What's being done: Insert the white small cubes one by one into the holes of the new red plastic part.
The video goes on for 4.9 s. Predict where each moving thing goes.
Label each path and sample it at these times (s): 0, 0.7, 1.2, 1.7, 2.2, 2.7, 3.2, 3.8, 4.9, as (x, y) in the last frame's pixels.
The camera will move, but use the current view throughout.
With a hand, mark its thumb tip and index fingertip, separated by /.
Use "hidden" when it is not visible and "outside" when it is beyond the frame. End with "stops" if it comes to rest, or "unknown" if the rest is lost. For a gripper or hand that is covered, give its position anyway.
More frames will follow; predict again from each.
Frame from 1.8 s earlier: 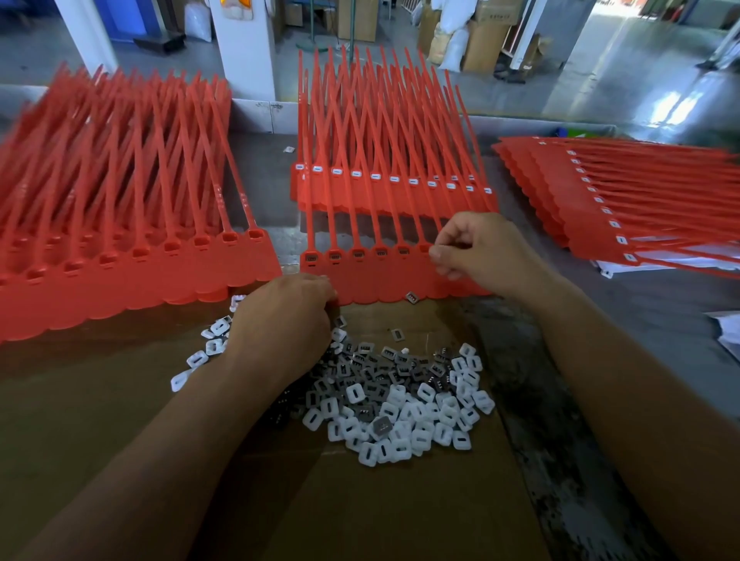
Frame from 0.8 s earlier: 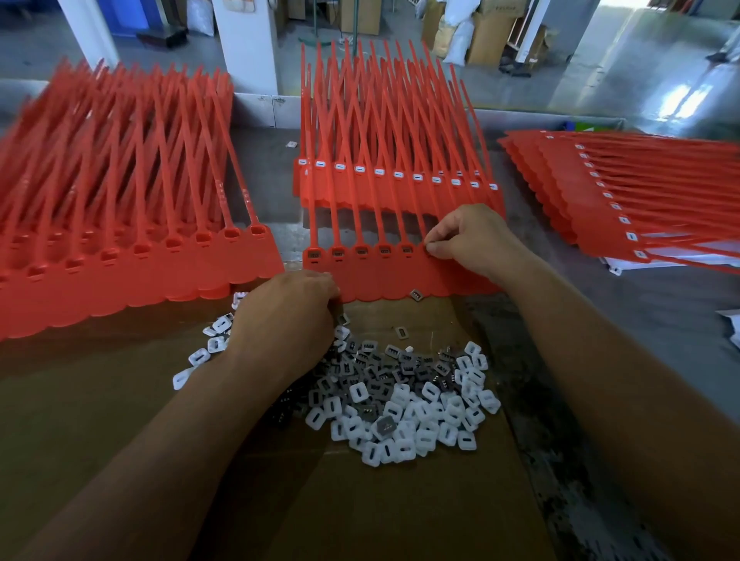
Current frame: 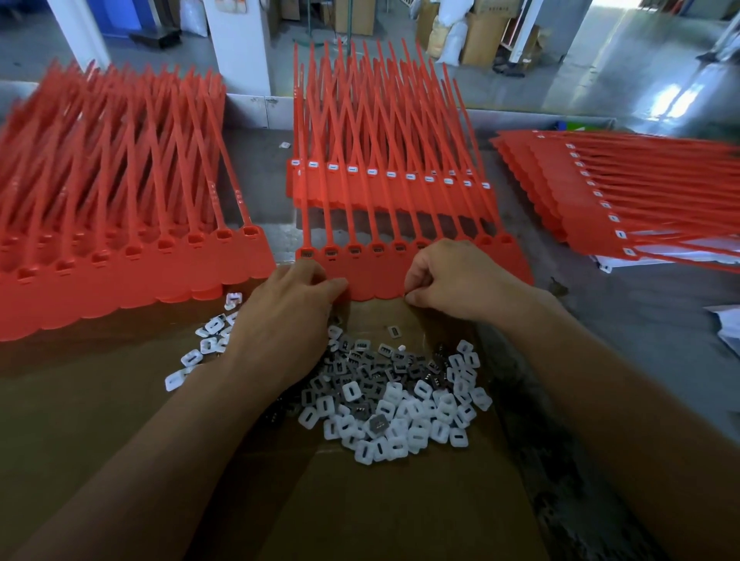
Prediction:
small metal clip: (407, 295) (407, 301) (439, 249) (442, 246) (441, 252) stops
small metal clip: (394, 332) (394, 332) (394, 332) (394, 332) (390, 332) (472, 240) (463, 251) stops
small metal clip: hidden hidden hidden hidden hidden (441, 350) (441, 350) (440, 343) (495, 241)
right hand: (403, 294)/(398, 295) (407, 297)/(406, 292) (442, 244)/(432, 241) (440, 246)/(439, 241) (379, 330)/(379, 323) (471, 240)/(464, 241) (464, 248)/(460, 248) (428, 346)/(428, 337) (499, 241)/(491, 245)

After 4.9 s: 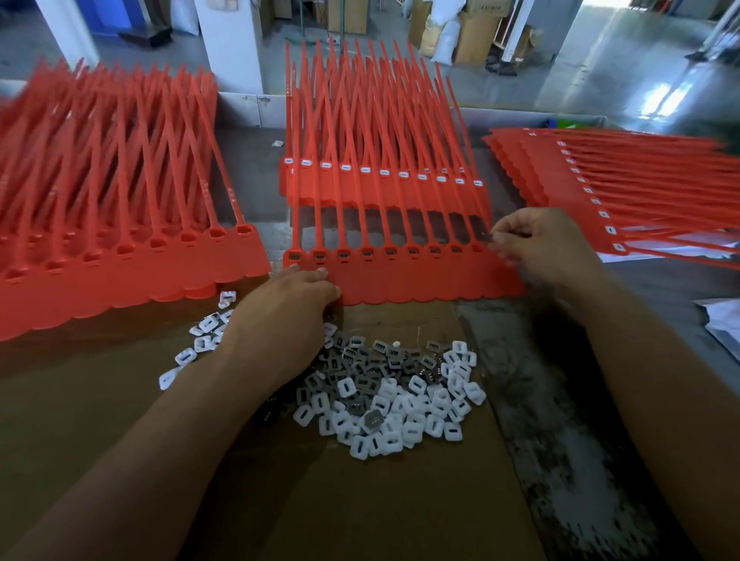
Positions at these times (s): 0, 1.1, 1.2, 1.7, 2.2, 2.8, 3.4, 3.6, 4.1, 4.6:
small metal clip: (488, 237) (479, 247) (478, 249) (478, 249) (478, 249) (478, 249) (478, 249) (478, 249) (478, 249) hidden
small metal clip: (434, 346) (434, 346) (434, 346) (434, 345) (440, 315) (497, 244) (495, 247) (500, 249) (500, 249) hidden
left hand: (314, 293)/(347, 266) (313, 294)/(348, 265) (312, 296)/(347, 265) (310, 296)/(345, 264) (313, 298)/(345, 265) (314, 296)/(348, 267) (313, 298)/(347, 267) (313, 297)/(347, 266) (319, 305)/(357, 271) (305, 301)/(330, 300)
right hand: (491, 237)/(484, 241) (457, 257)/(458, 252) (432, 320)/(437, 319) (431, 332)/(421, 322) (434, 307)/(425, 315) (505, 239)/(491, 236) (502, 244)/(490, 241) (505, 243)/(501, 229) (352, 327)/(345, 318) (319, 325)/(316, 313)

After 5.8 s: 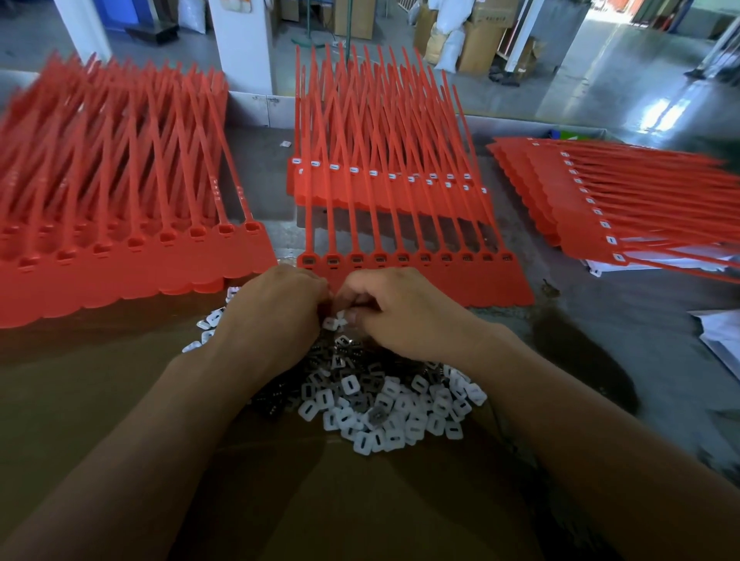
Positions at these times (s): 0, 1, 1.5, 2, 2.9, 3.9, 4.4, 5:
small white plastic insert: (341, 317) (314, 255) (307, 259) stops
small white plastic insert: (350, 384) (350, 384) (350, 384) (350, 384) (350, 384) (338, 248) (332, 259) (334, 259)
left hand: (317, 293)/(337, 298) (324, 296)/(335, 294) (326, 296)/(337, 292) (321, 298)/(332, 295) (289, 296)/(331, 293) (297, 305)/(333, 303) (300, 305)/(335, 302) (304, 301)/(333, 303)
right hand: (342, 309)/(330, 311) (321, 238)/(319, 249) (317, 247)/(321, 252) (313, 244)/(312, 245) (345, 381)/(333, 364) (337, 244)/(327, 241) (328, 256)/(327, 246) (342, 302)/(343, 300)

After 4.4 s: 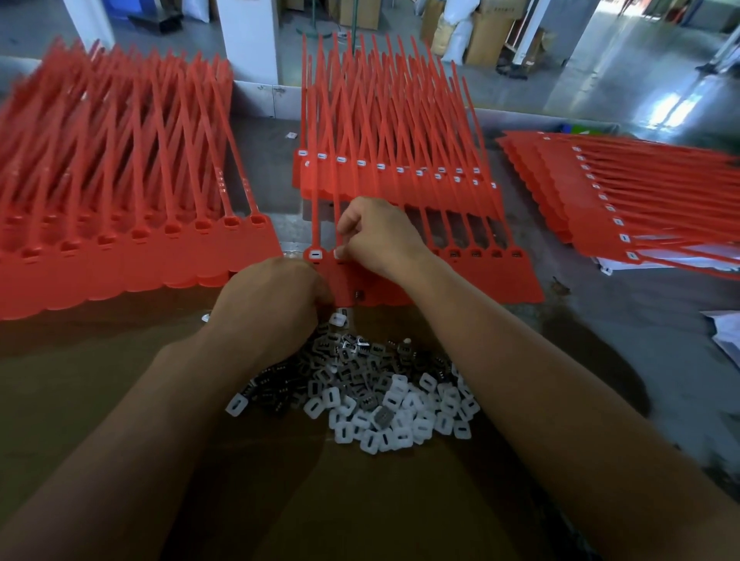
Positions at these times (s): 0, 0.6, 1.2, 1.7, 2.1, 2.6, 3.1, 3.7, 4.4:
small white plastic insert: (399, 382) (399, 382) (395, 373) (363, 246) (362, 251) stops
small white plastic insert: hidden hidden hidden (393, 385) (393, 385) (393, 385) (393, 385) (402, 312) (409, 247)
right hand: (334, 250)/(333, 240) (349, 297)/(350, 295) (385, 377)/(385, 369) (362, 240)/(360, 244) (360, 246)/(357, 248) (355, 252)/(358, 246) (365, 292)/(366, 288) (390, 304)/(399, 310) (410, 250)/(407, 241)

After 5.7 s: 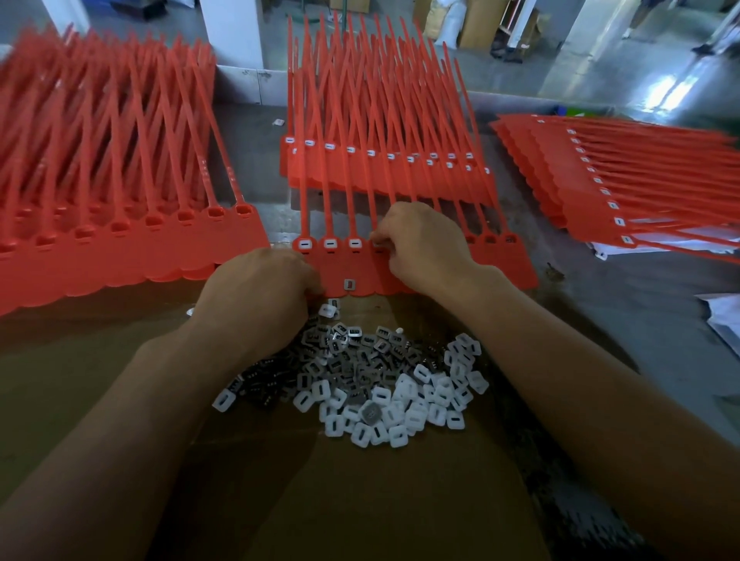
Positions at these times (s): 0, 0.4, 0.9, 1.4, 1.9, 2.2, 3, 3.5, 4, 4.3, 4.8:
small white plastic insert: hidden (403, 382) (402, 383) (401, 278) (402, 240) stops
right hand: (386, 234)/(369, 229) (398, 247)/(369, 225) (388, 397)/(374, 368) (390, 284)/(400, 279) (397, 233)/(398, 239) (400, 239)/(402, 237) (406, 331)/(405, 323) (412, 369)/(396, 364) (425, 363)/(418, 373) (419, 331)/(418, 345) (382, 320)/(372, 325)

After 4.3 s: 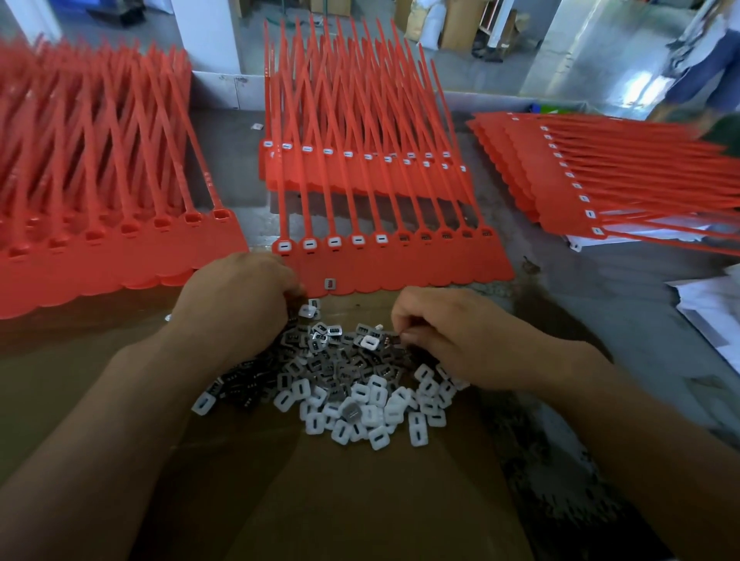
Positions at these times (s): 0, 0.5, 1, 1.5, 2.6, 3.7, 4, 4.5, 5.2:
small white plastic insert: (370, 342) (362, 341) (406, 233) stops
small white plastic insert: hidden hidden (423, 373) (423, 373) (421, 373) (425, 235) stops
right hand: (398, 328)/(396, 341) (361, 318)/(351, 324) (404, 225)/(397, 226) (395, 242)/(394, 230) (409, 375)/(393, 365) (422, 231)/(418, 233) (426, 234)/(420, 235) (421, 236)/(418, 234) (421, 226)/(419, 232)

